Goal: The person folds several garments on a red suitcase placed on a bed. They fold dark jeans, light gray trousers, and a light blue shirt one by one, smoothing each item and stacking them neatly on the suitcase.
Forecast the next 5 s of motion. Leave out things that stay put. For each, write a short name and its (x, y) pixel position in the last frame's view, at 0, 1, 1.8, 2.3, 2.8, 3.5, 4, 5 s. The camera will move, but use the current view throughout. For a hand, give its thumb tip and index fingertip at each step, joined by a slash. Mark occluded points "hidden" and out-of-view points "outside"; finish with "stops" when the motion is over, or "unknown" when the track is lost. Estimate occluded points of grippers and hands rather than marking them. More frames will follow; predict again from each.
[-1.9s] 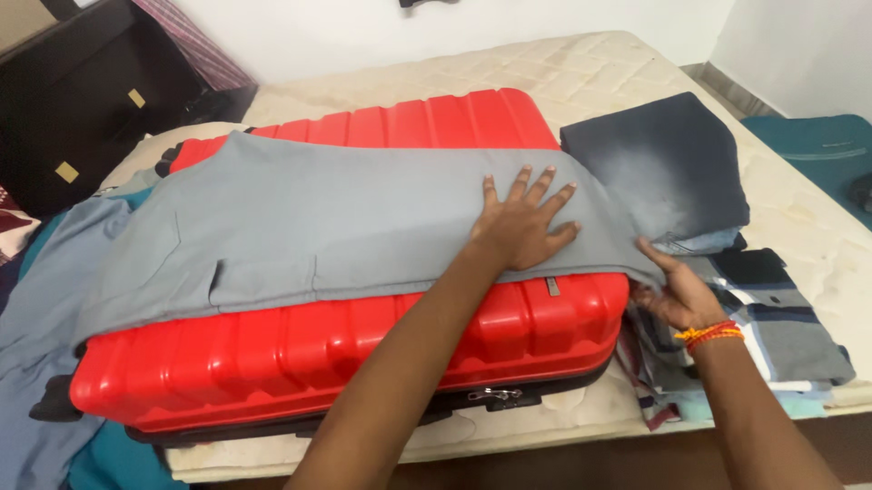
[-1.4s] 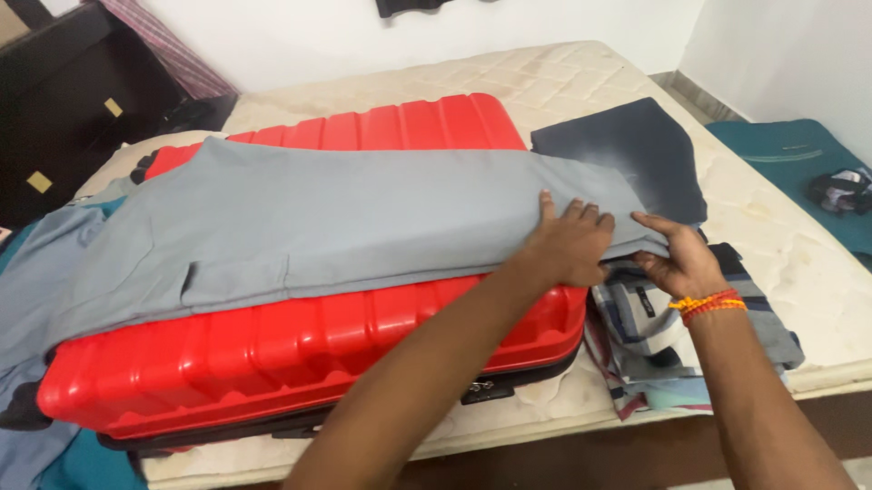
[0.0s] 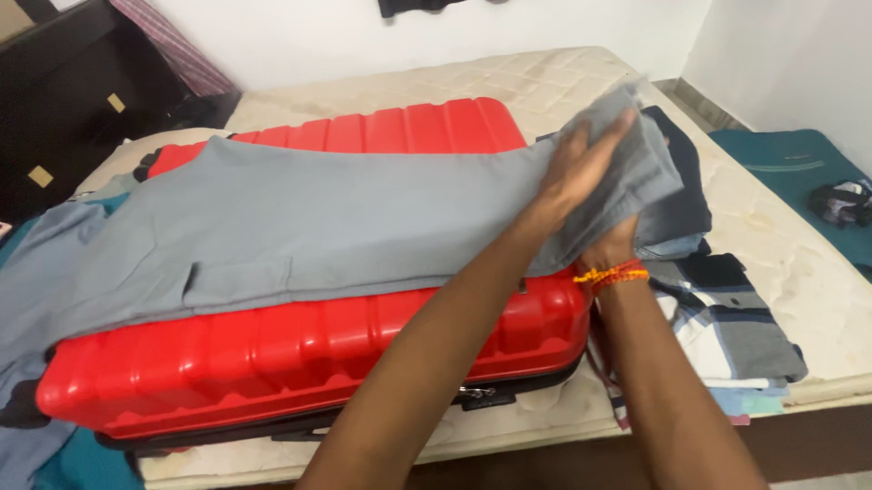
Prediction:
light gray trousers: (347, 225) (248, 227) (272, 226) (263, 230) (269, 230) (345, 229) (347, 229) (292, 239)
left hand: (628, 119)/(588, 116) (324, 147)/(348, 152) (381, 212)/(359, 179) (384, 216)/(359, 180) (387, 222)/(358, 182) (489, 207)/(457, 179) (468, 110)/(489, 132) (294, 202)/(280, 204)
right hand: (644, 163)/(592, 131) (325, 181)/(350, 154) (398, 195)/(425, 160) (425, 234)/(461, 190) (443, 211)/(453, 218) (581, 173)/(571, 160) (512, 136)/(515, 106) (343, 249)/(376, 204)

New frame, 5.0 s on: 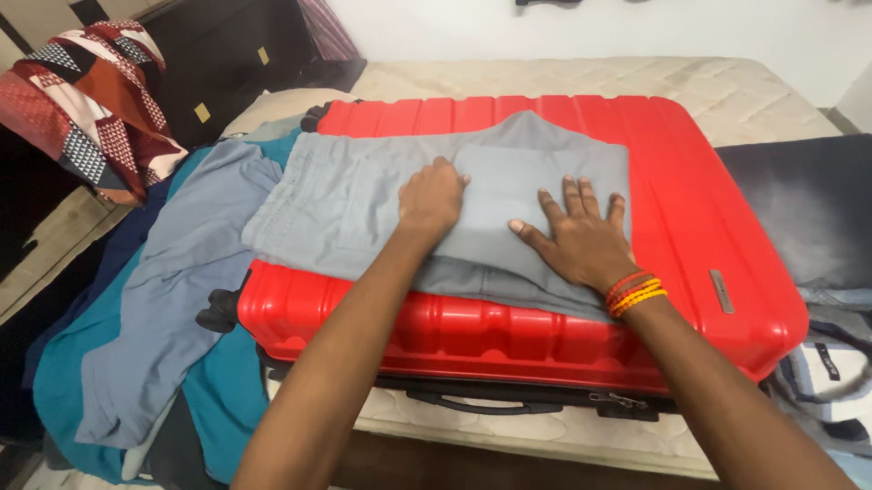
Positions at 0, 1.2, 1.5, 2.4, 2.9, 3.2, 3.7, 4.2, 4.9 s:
light gray trousers: (456, 211) (444, 216) (441, 223) (450, 230) (447, 230) (448, 229) (448, 228) (448, 230) (469, 232)
left hand: (464, 175)/(446, 175) (538, 209)/(519, 165) (534, 207)/(514, 164) (504, 187)/(487, 154) (517, 196)/(494, 156) (509, 190)/(494, 156) (510, 183)/(498, 163) (530, 203)/(495, 162) (551, 211)/(510, 163)
right hand: (516, 228)/(546, 190) (554, 203)/(562, 171) (523, 150)/(543, 127) (510, 188)/(496, 161) (588, 169)/(581, 146) (607, 173)/(608, 159) (625, 188)/(614, 177) (609, 179)/(631, 184) (647, 151)/(651, 155)

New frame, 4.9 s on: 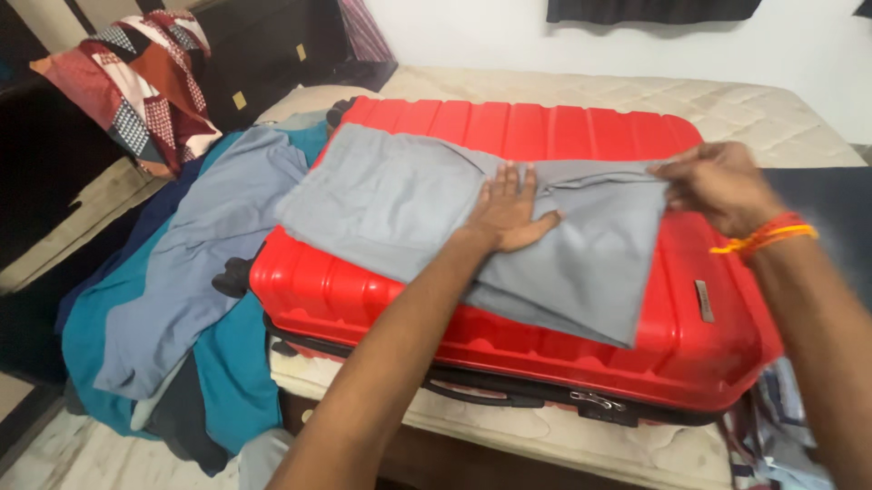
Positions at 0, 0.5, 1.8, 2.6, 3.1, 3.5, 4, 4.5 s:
light gray trousers: (484, 227) (515, 215) (435, 207) (430, 209) (432, 206) (427, 203) (424, 215) (436, 214)
left hand: (564, 215)/(531, 166) (552, 181)/(552, 165) (484, 194)/(516, 189) (338, 191)/(346, 187) (348, 161)/(324, 147) (369, 156)/(363, 136) (417, 203)/(390, 160) (425, 207)/(392, 165)
right hand: (664, 165)/(668, 169) (593, 42)/(595, 40) (402, 174)/(412, 145) (409, 194)/(421, 162) (420, 193)/(452, 181) (429, 209)/(446, 177) (414, 166)/(438, 126) (450, 167)/(473, 138)

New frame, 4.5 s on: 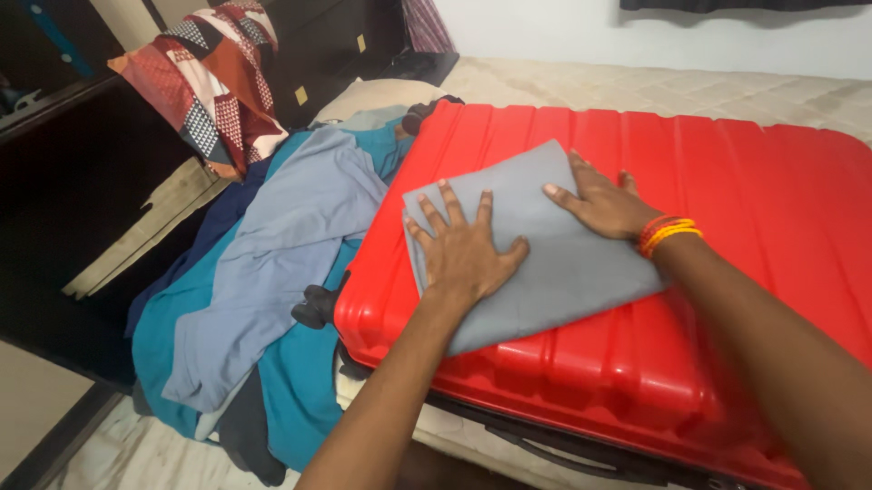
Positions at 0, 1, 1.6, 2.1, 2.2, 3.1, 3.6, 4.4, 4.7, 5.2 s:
light gray trousers: (531, 248) (504, 237) (552, 225) (561, 225) (568, 227) (574, 234) (696, 294) (836, 319) outside outside
left hand: (526, 245)/(483, 190) (436, 247)/(421, 210) (486, 221)/(477, 187) (542, 271)/(517, 216) (569, 295)/(537, 230) (667, 306)/(664, 303) outside/(866, 387) outside (828, 250)/(742, 195) outside/(844, 233)
right hand: (550, 192)/(573, 155) (589, 261)/(585, 221) (653, 289)/(665, 242) (696, 283)/(702, 256) (712, 280)/(709, 257) (728, 343)/(698, 329) (726, 339)/(689, 310) outside/(840, 296) outside outside

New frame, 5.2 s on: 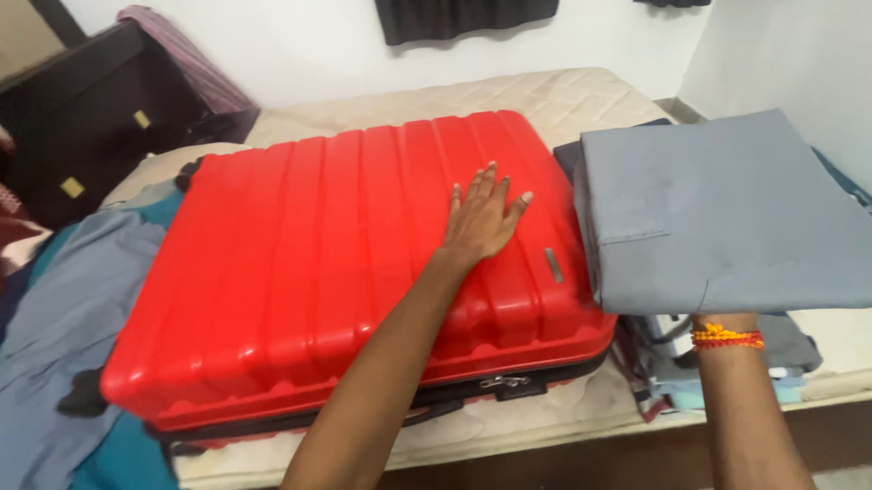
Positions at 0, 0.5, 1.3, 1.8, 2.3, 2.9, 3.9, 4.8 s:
light gray trousers: (722, 218) (738, 197) (649, 165) (643, 175) (630, 168) stops
left hand: (528, 198)/(503, 177) (578, 189)/(563, 168) (574, 189)/(565, 172) (575, 188)/(566, 171) (574, 190)/(564, 173) (577, 189)/(565, 173) (574, 191)/(561, 181) (412, 243)/(404, 221)
right hand: (760, 219)/(718, 203) (768, 197)/(725, 188) (676, 142)/(642, 146) (726, 205)/(693, 207) (656, 189)/(678, 192) (586, 165)/(610, 142) (617, 188)/(602, 191) (483, 192)/(453, 207)

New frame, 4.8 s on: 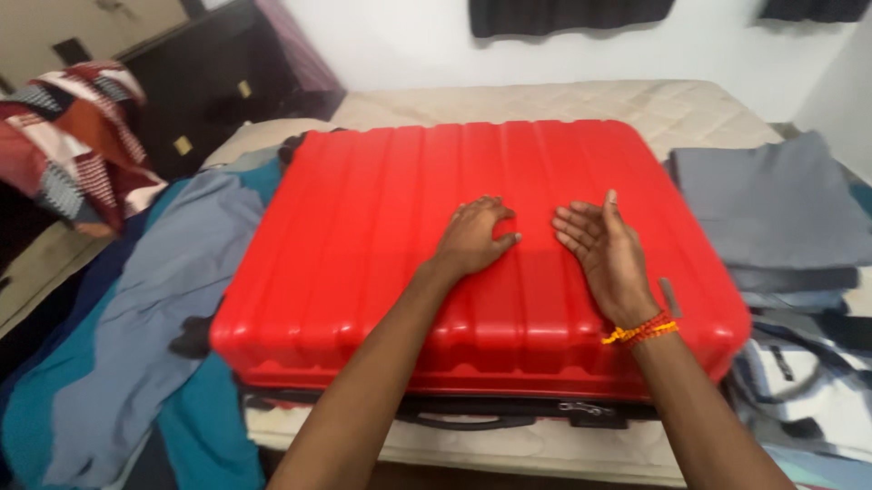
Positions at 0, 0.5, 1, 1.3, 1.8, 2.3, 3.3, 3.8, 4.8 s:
light blue shirt: (150, 313) (150, 313) (150, 313) (150, 313) (174, 292) (138, 295) (414, 195) (477, 244) (504, 257)
left hand: (515, 238)/(508, 214) (332, 247)/(326, 230) (210, 282)/(208, 281) (206, 314)/(209, 307) (187, 346)/(192, 337) (197, 192)/(193, 202) (427, 246)/(429, 238) (607, 274)/(623, 272) (424, 205)/(395, 215)
right hand: (615, 194)/(572, 206) (411, 199)/(389, 213) (249, 223)/(245, 242) (193, 249)/(211, 260) (184, 273)/(206, 273) (189, 261)/(203, 242) (538, 128)/(538, 132) (556, 221)/(556, 208) (684, 243)/(702, 240)

